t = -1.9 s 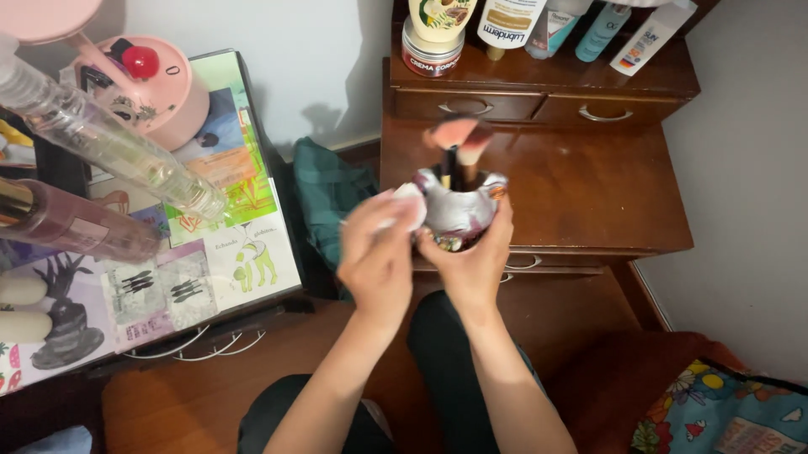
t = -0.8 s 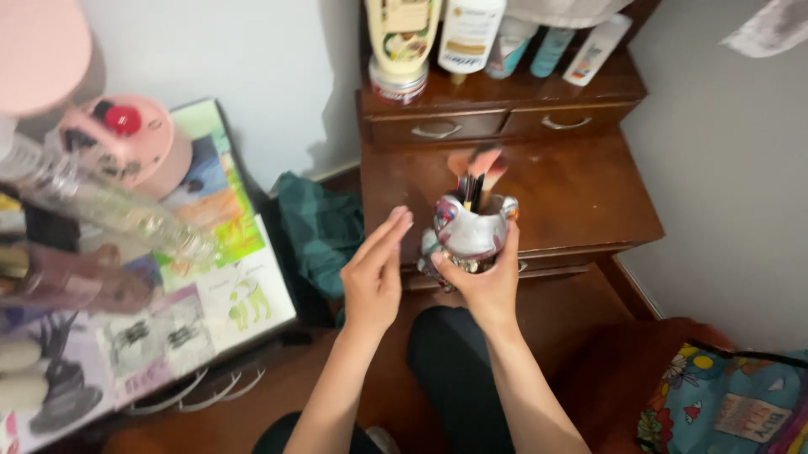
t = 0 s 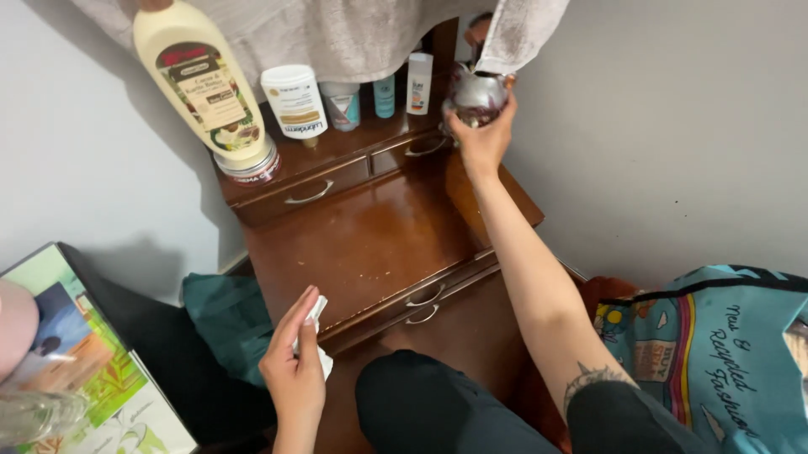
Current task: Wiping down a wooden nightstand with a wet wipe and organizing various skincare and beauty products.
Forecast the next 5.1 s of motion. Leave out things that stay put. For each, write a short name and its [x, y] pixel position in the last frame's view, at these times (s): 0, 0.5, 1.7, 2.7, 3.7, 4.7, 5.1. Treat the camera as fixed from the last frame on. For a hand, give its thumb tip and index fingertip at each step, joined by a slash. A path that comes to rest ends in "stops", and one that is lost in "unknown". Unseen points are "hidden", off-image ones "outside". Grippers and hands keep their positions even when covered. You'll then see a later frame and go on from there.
decorated holder with makeup brushes: [477, 93] [467, 68] [469, 74] stops
white wet wipe: [317, 330] [315, 335] [306, 333] [350, 305] [362, 272] [325, 317] [302, 350]
left hand: [310, 317]/[313, 292] [304, 319]/[309, 296] [293, 316]/[298, 293] [306, 334]/[282, 292] outside [374, 417]/[309, 359] [317, 402]/[291, 352]
right hand: [450, 109]/[509, 85] [447, 86]/[487, 57] [414, 94]/[435, 80] [339, 309]/[332, 277] [357, 250]/[345, 241] [306, 337]/[303, 293] [294, 351]/[273, 345]

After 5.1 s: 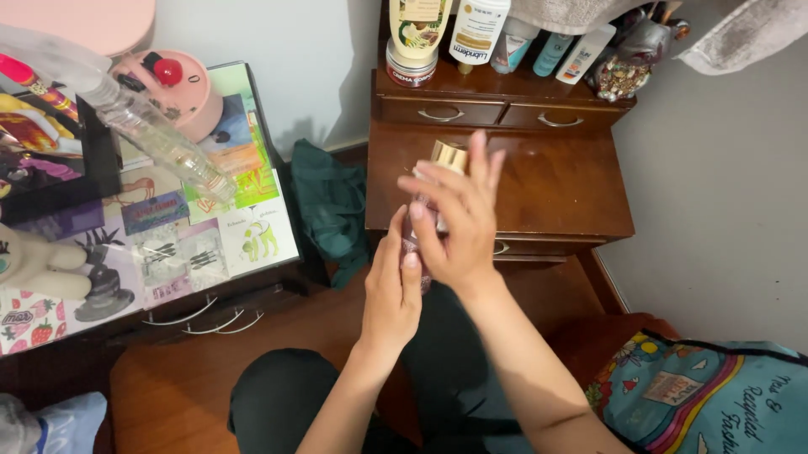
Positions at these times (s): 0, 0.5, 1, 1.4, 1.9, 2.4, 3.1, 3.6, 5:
white wet wipe: [427, 202] hidden hidden hidden [407, 242] [412, 232] [410, 230] [408, 228] [372, 214]
pink mist bottle with gold cap: [429, 202] [434, 201] [452, 211] [457, 214] [562, 105] [571, 63] [551, 47] [549, 51] [376, 126]
left hand: [412, 252]/[400, 211] [410, 256]/[399, 225] [408, 230]/[437, 219] [407, 229]/[434, 231] [408, 247]/[402, 225] [413, 236]/[409, 217] [411, 236]/[407, 215] [409, 234]/[405, 212] [380, 223]/[351, 205]
right hand: [420, 201]/[409, 187] [416, 232]/[423, 195] [426, 240]/[442, 197] [430, 233]/[443, 208] [529, 117]/[569, 112] [550, 75]/[588, 69] [529, 61]/[566, 46] [524, 73]/[577, 55] [415, 172]/[437, 149]

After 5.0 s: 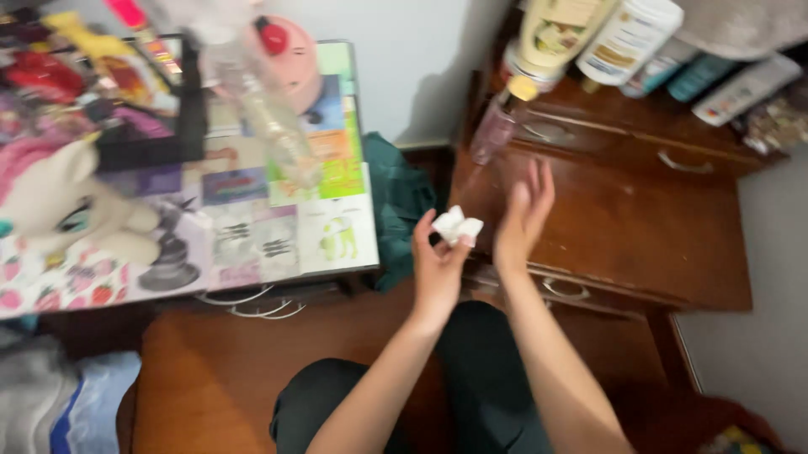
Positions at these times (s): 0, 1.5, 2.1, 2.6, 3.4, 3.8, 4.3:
white wet wipe: [457, 227] [493, 250] [468, 256] hidden hidden hidden [549, 237]
white toy pony with pink mane: [69, 204] [91, 210] [347, 227] [532, 230] [561, 137] [566, 134] [558, 142]
left hand: [465, 238]/[434, 212] [147, 240]/[112, 228] [354, 263]/[322, 247] [477, 279]/[471, 248] [439, 268]/[442, 259] [442, 266]/[444, 260] [458, 254]/[463, 247]
right hand: [518, 189]/[544, 165] [495, 239]/[480, 234] [450, 266]/[456, 221] [478, 247]/[499, 226] [537, 161]/[561, 138] [543, 176]/[587, 151] [563, 214]/[548, 220]

